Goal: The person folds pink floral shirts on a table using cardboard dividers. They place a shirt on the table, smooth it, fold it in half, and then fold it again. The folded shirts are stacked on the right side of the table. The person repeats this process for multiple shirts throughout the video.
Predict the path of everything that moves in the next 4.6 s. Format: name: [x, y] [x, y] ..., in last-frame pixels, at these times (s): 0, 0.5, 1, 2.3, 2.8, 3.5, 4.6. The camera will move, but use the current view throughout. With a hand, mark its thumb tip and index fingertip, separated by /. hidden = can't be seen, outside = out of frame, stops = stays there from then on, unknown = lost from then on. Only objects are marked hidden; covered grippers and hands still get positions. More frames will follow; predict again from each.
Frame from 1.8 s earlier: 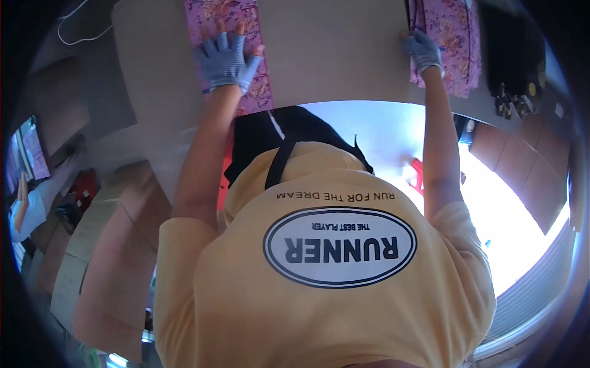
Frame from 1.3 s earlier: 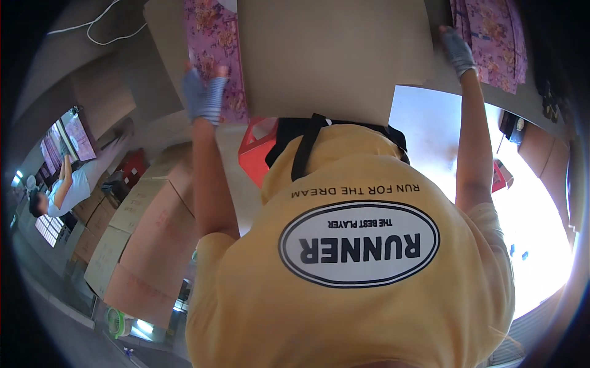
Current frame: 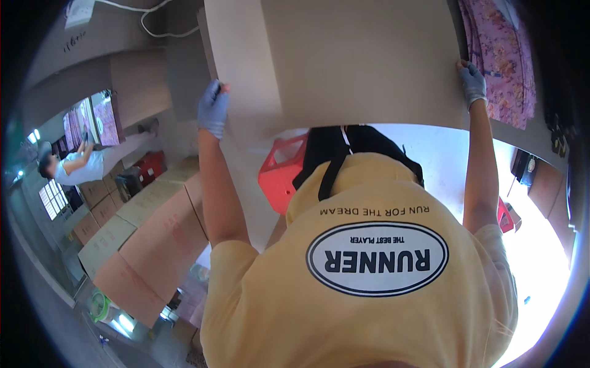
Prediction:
pink floral paper shirt with brown backing: [341, 53] [360, 46] [338, 59] [337, 64] [338, 65] [336, 62] [332, 54]
left hand: [228, 87]/[224, 87] [325, 54]/[312, 31] [319, 51]/[310, 28] [334, 110]/[327, 70] [332, 108]/[328, 67] [338, 101]/[329, 59] [345, 99]/[335, 59]
right hand: [457, 62]/[457, 61] [463, 51]/[462, 36] [349, 56]/[354, 19] [362, 98]/[358, 71] [352, 123]/[347, 94] [356, 116]/[351, 89] [359, 115]/[353, 96]

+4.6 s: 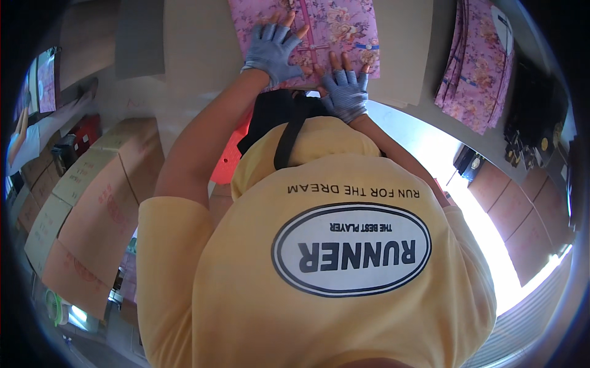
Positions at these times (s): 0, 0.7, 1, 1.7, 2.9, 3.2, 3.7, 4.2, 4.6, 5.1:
pink floral paper shirt with brown backing: [306, 20] [309, 26] [313, 25] [317, 23] [316, 22] [308, 14] [300, 1] [300, 13] [297, 10] [299, 5]
left hand: [307, 69]/[310, 25] [301, 54]/[302, 25] [302, 55]/[300, 26] [303, 53]/[301, 31] [308, 54]/[306, 32] [305, 63]/[309, 27] [303, 73]/[307, 29] unknown
right hand: [319, 87]/[317, 66] [318, 76]/[310, 73] [324, 72]/[314, 73] [328, 75]/[317, 73] [330, 81]/[319, 77] [325, 87]/[320, 81] [333, 66]/[327, 58] outside outside [337, 57]/[322, 39]

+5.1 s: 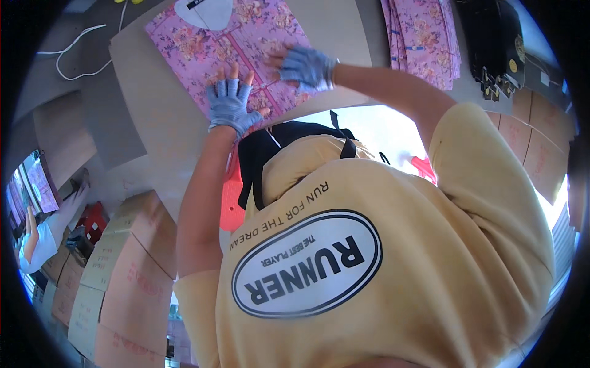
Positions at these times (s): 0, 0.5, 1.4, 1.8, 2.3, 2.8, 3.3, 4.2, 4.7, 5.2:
pink floral paper shirt with brown backing: [236, 51] [237, 48] [235, 46] [260, 75] [403, 3] [434, 20] stops
pink floral paper shirt with brown backing: hidden hidden hidden [234, 44] [234, 44] [234, 44] [240, 53] [225, 54] [258, 50] [254, 47]
left hand: [266, 110]/[251, 69] [271, 117]/[255, 75] [264, 109]/[251, 67] [272, 134]/[270, 103] [312, 119]/[296, 92] [293, 136]/[280, 113] [249, 140]/[245, 116] [145, 114]/[142, 121] [147, 108]/[142, 111] [161, 101]/[146, 109]
right hand: [288, 84]/[269, 74] [252, 7]/outside [298, 75]/[290, 53] [322, 120]/[318, 116] [433, 64]/[428, 68] [442, 55]/[456, 62] [353, 24]/[366, 26] [354, 21]/[365, 17] [371, 20]/[373, 17] [370, 26]/[375, 24]

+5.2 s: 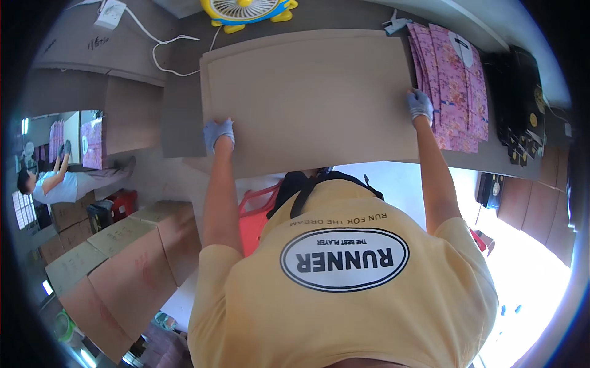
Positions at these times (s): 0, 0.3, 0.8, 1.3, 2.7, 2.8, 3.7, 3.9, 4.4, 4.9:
pink floral paper shirt with brown backing: [313, 99] [320, 102] [325, 104] [333, 100] [337, 132] [335, 136] [332, 116] [334, 107] stops
left hand: [229, 120]/[215, 122] [231, 117]/[220, 121] [238, 118]/[220, 121] [251, 89]/[244, 93] [312, 90]/[309, 69] [311, 92]/[308, 71] [322, 91]/[313, 74] [334, 123]/[327, 104] [339, 126]/[333, 107] [339, 132]/[331, 108]
right hand: [407, 91]/[412, 90] [416, 85]/[419, 83] [419, 84]/[420, 82] [415, 67]/[411, 60] [338, 94]/[345, 71] [336, 95]/[343, 71] [332, 142]/[339, 117] [337, 144]/[341, 118] [348, 143]/[343, 116] [350, 136]/[346, 115]

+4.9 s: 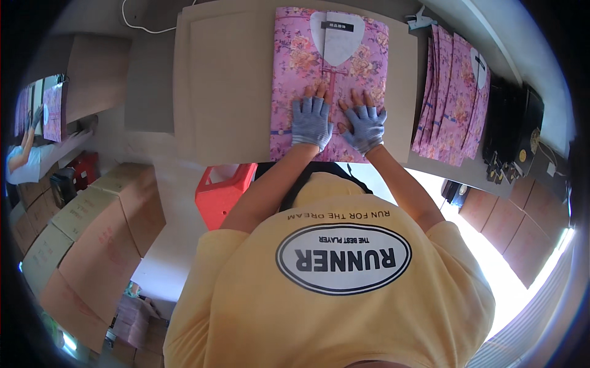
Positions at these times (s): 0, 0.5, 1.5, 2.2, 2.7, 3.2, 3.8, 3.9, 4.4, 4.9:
pink floral paper shirt with brown backing: [330, 83] [331, 81] [334, 84] [330, 84] [331, 92] [337, 100] [340, 98] [340, 100] [325, 97] [340, 90]
left hand: [330, 118]/[327, 92] [333, 116]/[329, 90] [341, 111]/[336, 89] [342, 125]/[336, 96] [334, 125]/[326, 100] [287, 154]/[273, 121] [310, 133]/[290, 100] [285, 122]/[272, 104] [189, 94]/[192, 96] [268, 111]/[257, 107]
right hand: [342, 125]/[342, 102] [350, 93]/[349, 72] [252, 163]/[225, 156] [247, 23]/[237, 10] [296, 103]/[294, 96] [389, 100]/[396, 85] [416, 114]/[421, 98] [416, 118]/[423, 103] [420, 122]/[426, 107] [420, 125]/[427, 113]

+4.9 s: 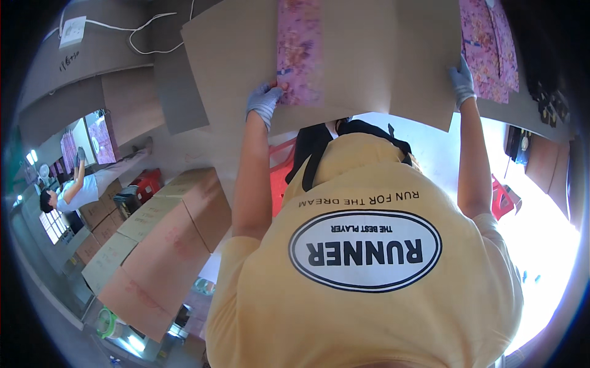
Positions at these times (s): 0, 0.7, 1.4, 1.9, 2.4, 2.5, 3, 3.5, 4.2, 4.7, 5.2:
pink floral paper shirt with brown backing: [350, 46] [409, 60] [363, 47] [343, 56] [342, 59] [344, 59] [343, 59] [342, 55] [333, 44] stops
left hand: [287, 85]/[279, 85] [385, 121]/[389, 115] [297, 106]/[277, 81] [336, 66]/[327, 47] [334, 69]/[330, 45] [335, 69]/[334, 44] [335, 66]/[333, 42] [342, 80]/[345, 56] [347, 103]/[344, 58] [350, 112]/[348, 65] [345, 106]/[343, 60]
right hand: [448, 63]/[451, 48] [440, 72]/[442, 58] [453, 59]/[450, 37] [347, 61]/[357, 36] [353, 77]/[343, 56] [357, 86]/[348, 67] [356, 110]/[345, 103] [362, 117]/[355, 110] [359, 58]/[347, 38] outside [363, 66]/[348, 51]

